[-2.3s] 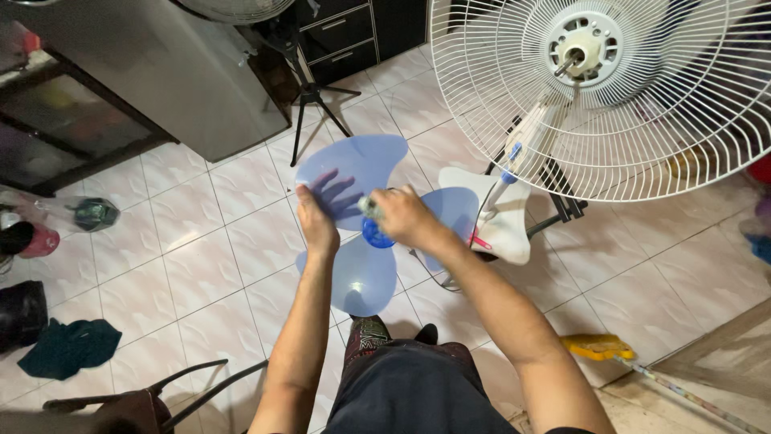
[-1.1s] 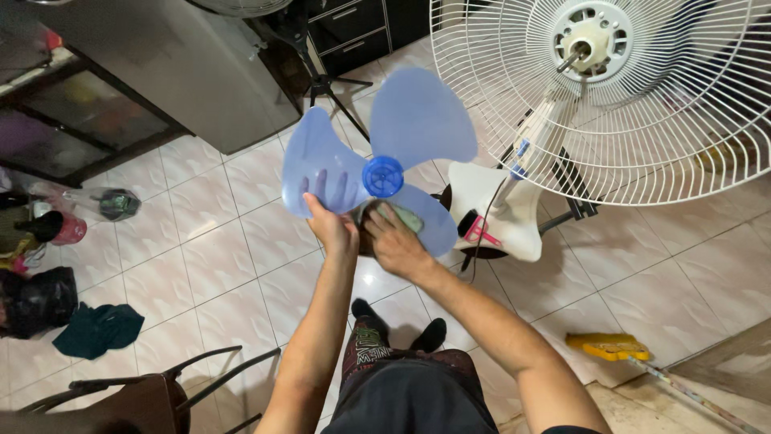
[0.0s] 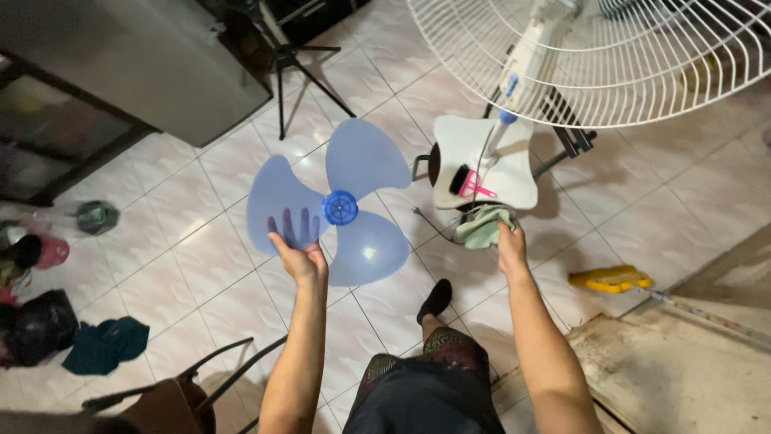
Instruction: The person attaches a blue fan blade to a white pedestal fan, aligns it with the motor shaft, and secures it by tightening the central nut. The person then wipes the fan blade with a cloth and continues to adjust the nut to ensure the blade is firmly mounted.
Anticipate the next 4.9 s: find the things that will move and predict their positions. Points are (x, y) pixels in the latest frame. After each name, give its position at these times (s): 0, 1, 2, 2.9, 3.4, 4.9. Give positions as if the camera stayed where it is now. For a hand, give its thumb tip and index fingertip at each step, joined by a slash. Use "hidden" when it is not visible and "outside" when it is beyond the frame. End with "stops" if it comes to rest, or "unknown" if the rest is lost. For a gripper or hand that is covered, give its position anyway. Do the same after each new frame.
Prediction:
blue three-wing fan blade: (340, 207) (379, 192) (331, 262) (357, 199) (366, 105) (443, 30)
pale green cloth: (482, 227) (492, 170) stops
left hand: (267, 235)/(270, 216) (296, 203)/(308, 180) (202, 330)/(230, 259) (371, 234)/(351, 195) (374, 140)/(349, 69) (438, 62)/(413, 29)
right hand: (497, 214)/(495, 204) (494, 204)/(480, 201) (423, 304)/(395, 297) (439, 300)/(438, 263) (587, 219)/(614, 165) outside

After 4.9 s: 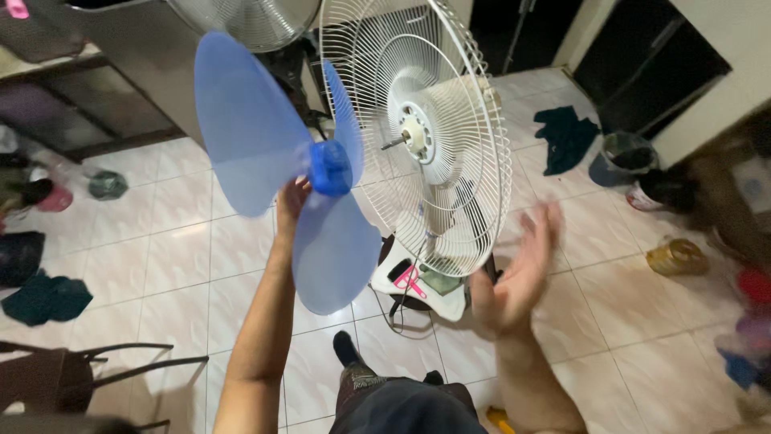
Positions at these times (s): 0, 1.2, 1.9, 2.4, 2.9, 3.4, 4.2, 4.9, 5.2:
blue three-wing fan blade: (329, 169) (294, 184) (368, 158) (373, 149) (370, 149) (374, 145) (382, 149) (382, 169) (382, 169)
white pedestal fan: (426, 157) (426, 157) (426, 157) (429, 159) (433, 157) (424, 156) (425, 158) (440, 177) (440, 177)
left hand: (320, 188)/(303, 161) (288, 213)/(275, 163) (363, 190)/(341, 146) (370, 167)/(356, 135) (368, 162)/(359, 130) (372, 159)/(357, 129) (385, 171)/(365, 129) (321, 150)/(300, 111) (306, 134)/(298, 93)
right hand: (479, 275)/(539, 221) (304, 300)/(297, 257) (503, 255)/(550, 195) (489, 246)/(512, 178) (478, 238)/(507, 176) (449, 248)/(486, 172) (443, 256)/(474, 175) (399, 301)/(406, 295) (383, 257)/(408, 243)

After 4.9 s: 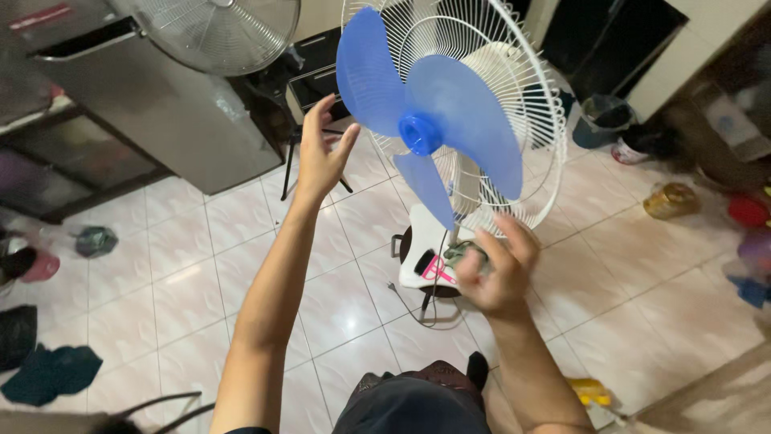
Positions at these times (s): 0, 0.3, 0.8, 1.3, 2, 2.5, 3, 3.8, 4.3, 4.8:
blue three-wing fan blade: (420, 131) (420, 131) (420, 131) (420, 131) (444, 148) (420, 140) (438, 160) (424, 173) (415, 154) (414, 155)
white pedestal fan: (470, 135) (470, 135) (470, 135) (470, 135) (445, 130) (437, 130) (437, 130) (403, 113) (383, 86) (354, 58)
left hand: (357, 128)/(330, 94) (340, 115)/(324, 79) (315, 75)/(315, 47) (303, 65)/(324, 53) (320, 110)/(341, 89) (342, 70)/(355, 71) (415, 53)/(437, 18) (436, 61)/(463, 45) stops
right hand: (478, 241)/(497, 223) (451, 205)/(488, 174) (387, 262)/(393, 238) (384, 199)/(411, 173) (409, 143)/(454, 156) (386, 147)/(423, 126) (408, 159)/(452, 153) (399, 188)/(418, 165) (387, 159)/(432, 139) (385, 156)/(430, 147)

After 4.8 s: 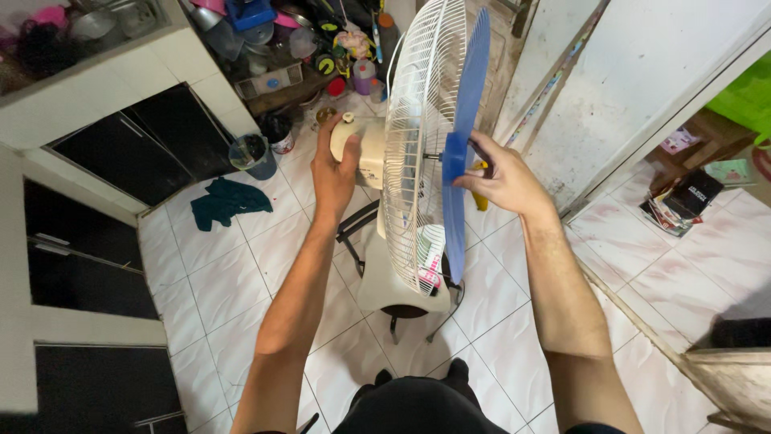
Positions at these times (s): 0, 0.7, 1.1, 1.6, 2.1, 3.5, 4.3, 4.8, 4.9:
blue three-wing fan blade: (454, 158) (466, 152) (517, 184) (566, 227) (552, 241) (465, 166) (464, 158) (450, 154) (450, 155)
white pedestal fan: (404, 172) (405, 170) (419, 152) (419, 152) (419, 152) (419, 152) (391, 166) stops
left hand: (354, 137)/(341, 116) (328, 131)/(335, 111) (321, 128)/(315, 106) (515, 301)/(525, 292) (536, 242)/(534, 233) (318, 152)/(300, 130) (343, 126)/(340, 109) stops
right hand: (456, 184)/(464, 131) (467, 164)/(476, 128) (513, 212)/(511, 170) (517, 216)/(520, 168) (514, 229)/(516, 178) (477, 197)/(460, 144) (460, 190)/(459, 135) (445, 187)/(444, 133) (446, 188)/(444, 129)

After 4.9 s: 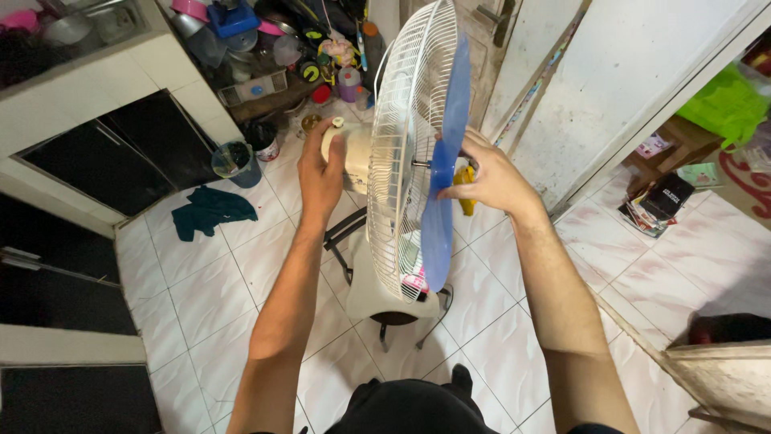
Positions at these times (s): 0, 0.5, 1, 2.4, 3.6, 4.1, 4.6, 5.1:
blue three-wing fan blade: (443, 164) (449, 160) (440, 162) (479, 163) (608, 239) (568, 197) (470, 180) (429, 188)
white pedestal fan: (388, 176) (389, 172) (388, 174) (376, 175) (427, 169) (427, 169) (401, 194) (366, 192)
left hand: (340, 136)/(333, 121) (336, 137)/(332, 118) (333, 143)/(330, 125) (301, 142)/(307, 122) (539, 248)/(536, 236) (471, 288)/(470, 280) (382, 265)/(328, 192) (373, 274)/(321, 197)
right hand: (441, 198)/(438, 141) (438, 191)/(443, 140) (429, 201)/(426, 132) (458, 194)/(453, 146) (561, 278)/(541, 211) (514, 223)/(517, 164) (449, 188)/(442, 150) (433, 200)/(432, 160)

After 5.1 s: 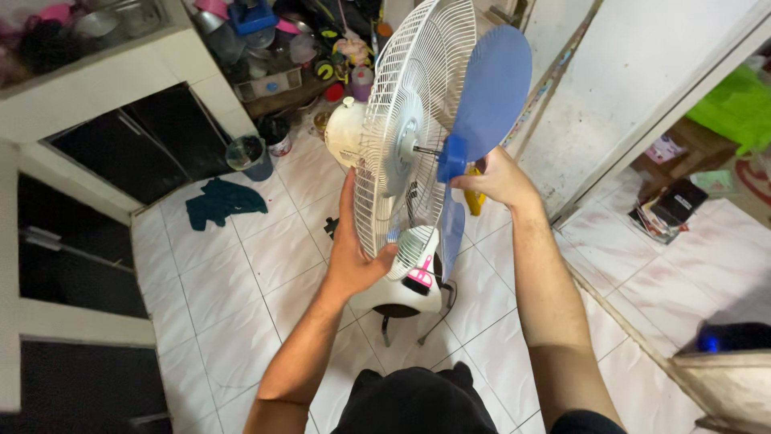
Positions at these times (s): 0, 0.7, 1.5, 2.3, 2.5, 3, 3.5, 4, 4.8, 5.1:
blue three-wing fan blade: (453, 158) (448, 145) (467, 138) (451, 165) (456, 171) (441, 190) (441, 190) (441, 190) (396, 170) (392, 171)
white pedestal fan: (393, 163) (402, 153) (423, 157) (393, 176) (388, 164) (375, 182) (355, 178) (359, 166) (353, 163) (349, 170)
left hand: (395, 245)/(349, 171) (411, 246)/(374, 166) (409, 246)/(390, 178) (351, 118)/(358, 100) (346, 115)/(353, 99) (279, 181)/(292, 167) (257, 291)/(267, 252) (225, 240)/(267, 208) (224, 239)/(257, 207) (223, 238)/(256, 208)
right hand: (452, 185)/(452, 146) (446, 174)/(461, 134) (449, 179)/(461, 121) (422, 194)/(431, 145) (422, 194)/(411, 163) (406, 228)/(422, 214) (472, 117)/(450, 107) (461, 124)/(445, 122) (348, 178)/(369, 158) (362, 166)/(368, 164)

